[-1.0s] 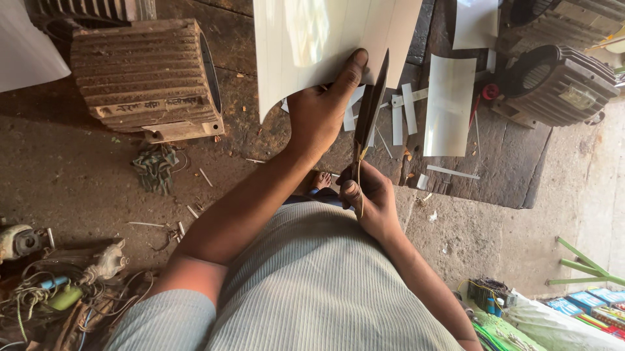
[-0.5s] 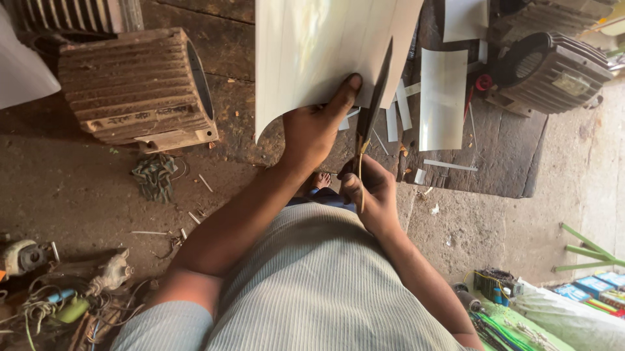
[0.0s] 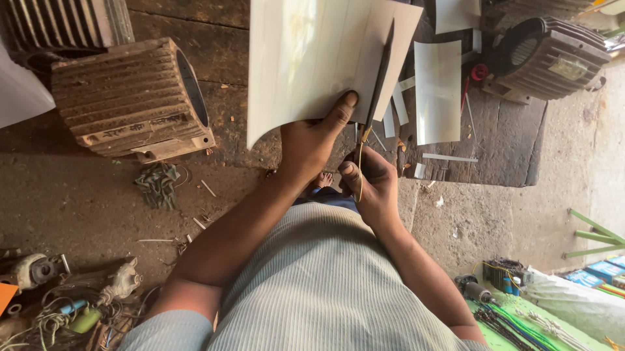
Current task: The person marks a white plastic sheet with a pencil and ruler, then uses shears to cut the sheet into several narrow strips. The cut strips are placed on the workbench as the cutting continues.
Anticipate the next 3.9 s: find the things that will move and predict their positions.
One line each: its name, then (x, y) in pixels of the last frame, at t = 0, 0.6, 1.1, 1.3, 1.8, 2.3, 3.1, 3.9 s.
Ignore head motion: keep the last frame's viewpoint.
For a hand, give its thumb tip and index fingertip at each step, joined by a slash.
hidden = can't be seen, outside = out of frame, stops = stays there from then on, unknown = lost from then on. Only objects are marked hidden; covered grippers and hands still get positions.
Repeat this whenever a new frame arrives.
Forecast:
white plastic sheet with pencil lines: (322, 59) (314, 53) (304, 44) (301, 46) (320, 55) (334, 59) (307, 45) (316, 46)
large metal shears: (372, 107) (378, 101) (347, 126) (347, 124) (359, 116) (375, 107) (365, 120) (350, 123)
left hand: (351, 103)/(349, 97) (331, 86)/(337, 77) (331, 63)/(335, 71) (333, 67)/(335, 80) (347, 91)/(346, 95) (358, 106)/(355, 100) (318, 70)/(321, 72) (339, 66)/(342, 76)
right hand: (344, 167)/(344, 167) (354, 149)/(347, 157) (333, 187)/(330, 180) (334, 185)/(333, 181) (339, 176)/(340, 177) (347, 168)/(345, 167) (354, 174)/(340, 172) (332, 180)/(332, 180)

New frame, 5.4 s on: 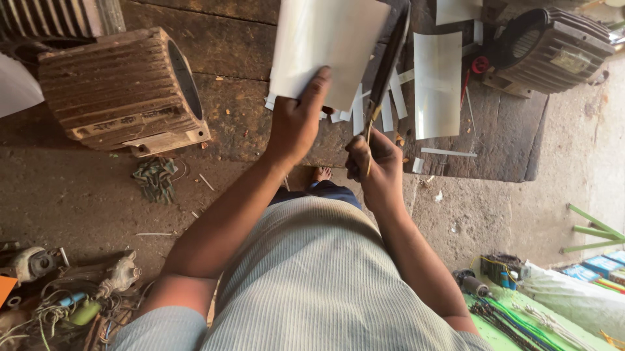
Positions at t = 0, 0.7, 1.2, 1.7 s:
white plastic sheet with pencil lines: (327, 49) (324, 32) (327, 34) (336, 45)
large metal shears: (379, 90) (344, 117) (350, 115) (358, 110)
left hand: (335, 75)/(340, 87) (338, 51)/(341, 57) (319, 46)/(316, 36) (331, 68)/(328, 62)
right hand: (357, 142)/(349, 146) (325, 179)/(323, 171) (333, 177)/(331, 173) (337, 171)/(335, 170)

